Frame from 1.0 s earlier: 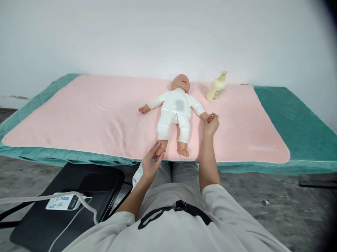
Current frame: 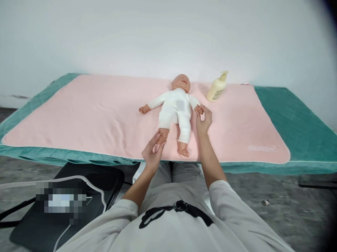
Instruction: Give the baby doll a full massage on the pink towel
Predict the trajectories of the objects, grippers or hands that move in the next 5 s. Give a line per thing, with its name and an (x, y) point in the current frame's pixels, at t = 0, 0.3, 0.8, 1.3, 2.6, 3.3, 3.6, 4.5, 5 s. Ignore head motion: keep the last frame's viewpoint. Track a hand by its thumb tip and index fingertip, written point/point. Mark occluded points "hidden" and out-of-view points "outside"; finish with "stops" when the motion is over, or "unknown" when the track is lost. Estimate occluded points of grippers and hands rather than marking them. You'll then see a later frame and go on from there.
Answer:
left hand: (165, 143)/(158, 135) (167, 134)/(162, 124) (171, 122)/(167, 112) (170, 126)/(167, 116) (163, 153)/(159, 144) (140, 120)/(133, 113) (150, 114)/(141, 109) (147, 110)/(142, 106) (146, 105)/(143, 103)
right hand: (199, 112)/(200, 105) (190, 113)/(185, 108) (184, 114)/(179, 111) (189, 112)/(185, 108) (206, 119)/(212, 112) (195, 149)/(198, 142) (181, 153)/(192, 143) (190, 152)/(197, 145) (196, 150)/(201, 144)

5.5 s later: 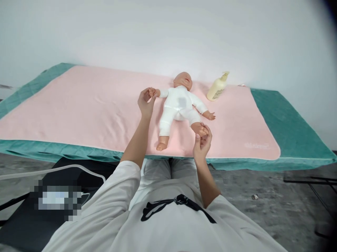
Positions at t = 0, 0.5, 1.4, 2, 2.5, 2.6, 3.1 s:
left hand: (158, 93)/(151, 87) (177, 100)/(178, 92) (160, 94)/(153, 86) unknown
right hand: (198, 135)/(205, 124) (195, 118)/(201, 107) (193, 127)/(203, 116) (189, 148)/(198, 139) (188, 149)/(196, 141) (189, 149)/(197, 140) (193, 133)/(201, 123)

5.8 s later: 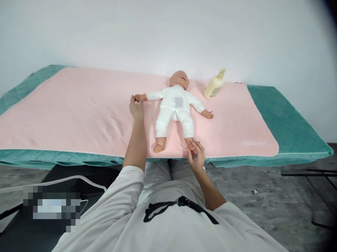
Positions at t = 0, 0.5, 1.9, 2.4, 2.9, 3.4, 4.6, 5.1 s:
right hand: (189, 149)/(193, 143) (195, 135)/(203, 127) (193, 136)/(201, 126) (190, 147)/(198, 137) (188, 149)/(193, 140) (188, 149)/(193, 140) (190, 130)/(195, 120) (190, 130)/(195, 121)

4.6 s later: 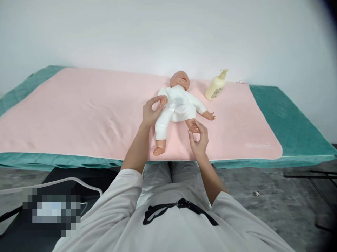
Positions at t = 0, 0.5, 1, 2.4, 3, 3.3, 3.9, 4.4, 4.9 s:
left hand: (166, 106)/(162, 97) (166, 107)/(163, 98) (156, 100)/(150, 92) (142, 108)/(140, 104) (146, 101)/(140, 93) (157, 101)/(153, 96) (163, 106)/(163, 100) (164, 107)/(164, 101) (152, 99)/(146, 93)
right hand: (191, 132)/(196, 123) (191, 133)/(196, 124) (192, 140)/(198, 130) (190, 149)/(193, 141) (191, 145)/(196, 136) (190, 139)/(196, 131) (189, 133)/(195, 124) (189, 131)/(195, 122) (193, 141)/(199, 133)

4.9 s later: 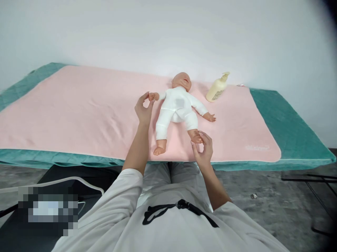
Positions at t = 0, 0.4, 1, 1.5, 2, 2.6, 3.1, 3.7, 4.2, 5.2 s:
left hand: (154, 99)/(148, 93) (142, 102)/(135, 96) (143, 101)/(133, 94) (163, 99)/(156, 87) (175, 110)/(172, 100) (174, 111)/(172, 101) (163, 102)/(158, 93) (141, 94)/(139, 89) (147, 99)/(138, 94) (145, 98)/(142, 93)
right hand: (193, 142)/(200, 134) (191, 151)/(196, 143) (191, 152)/(196, 144) (194, 145)/(199, 137) (193, 132)/(198, 123) (193, 130)/(199, 122) (196, 143)/(203, 133) (192, 155)/(196, 146) (192, 152)/(192, 143) (191, 113)/(191, 106)

